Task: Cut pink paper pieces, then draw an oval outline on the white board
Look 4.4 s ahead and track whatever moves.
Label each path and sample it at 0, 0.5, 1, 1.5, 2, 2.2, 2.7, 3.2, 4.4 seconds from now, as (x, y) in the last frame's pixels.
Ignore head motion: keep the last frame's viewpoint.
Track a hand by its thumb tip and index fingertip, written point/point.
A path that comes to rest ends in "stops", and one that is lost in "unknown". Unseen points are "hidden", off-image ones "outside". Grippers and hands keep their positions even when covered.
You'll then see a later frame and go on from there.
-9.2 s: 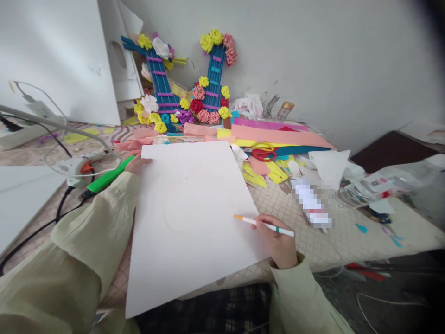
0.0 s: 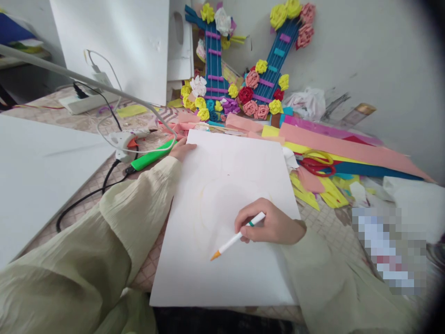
white pen with orange tip: (238, 237) (292, 215) (239, 205) (217, 220) (216, 225) (214, 222) (221, 233) (233, 234) (236, 238)
left hand: (194, 137)/(197, 139) (197, 144)/(198, 136) (199, 138)/(201, 136) (195, 150)/(201, 138) stops
right hand: (243, 233)/(238, 237) (295, 207)/(292, 209) (241, 197)/(240, 199) (222, 219)/(220, 221) (220, 222)/(219, 226) (219, 220)/(216, 222) (224, 229)/(223, 232) (233, 229)/(232, 233) (238, 232)/(236, 236)

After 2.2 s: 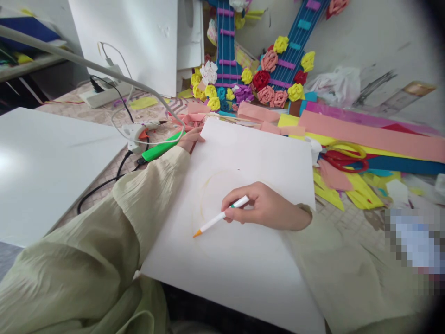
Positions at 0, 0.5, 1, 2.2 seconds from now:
white pen with orange tip: (221, 215) (228, 227) (241, 230) (244, 234)
right hand: (226, 214)/(223, 216) (232, 224)/(230, 227) (241, 224)/(240, 228) (247, 228)/(245, 232)

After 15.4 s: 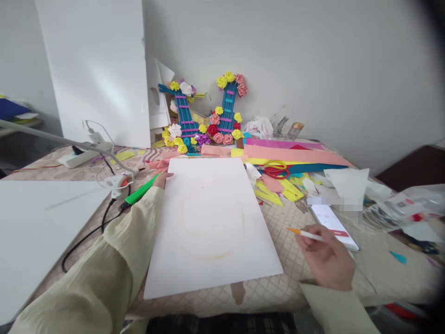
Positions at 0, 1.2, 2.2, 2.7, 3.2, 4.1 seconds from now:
white pen with orange tip: (309, 236) (262, 201) (267, 213) (268, 215) (270, 221) (274, 245)
right hand: (321, 233)/(313, 235) (256, 199)/(257, 203) (260, 211)/(262, 214) (261, 213)/(263, 217) (261, 218)/(263, 222) (264, 242)/(264, 246)

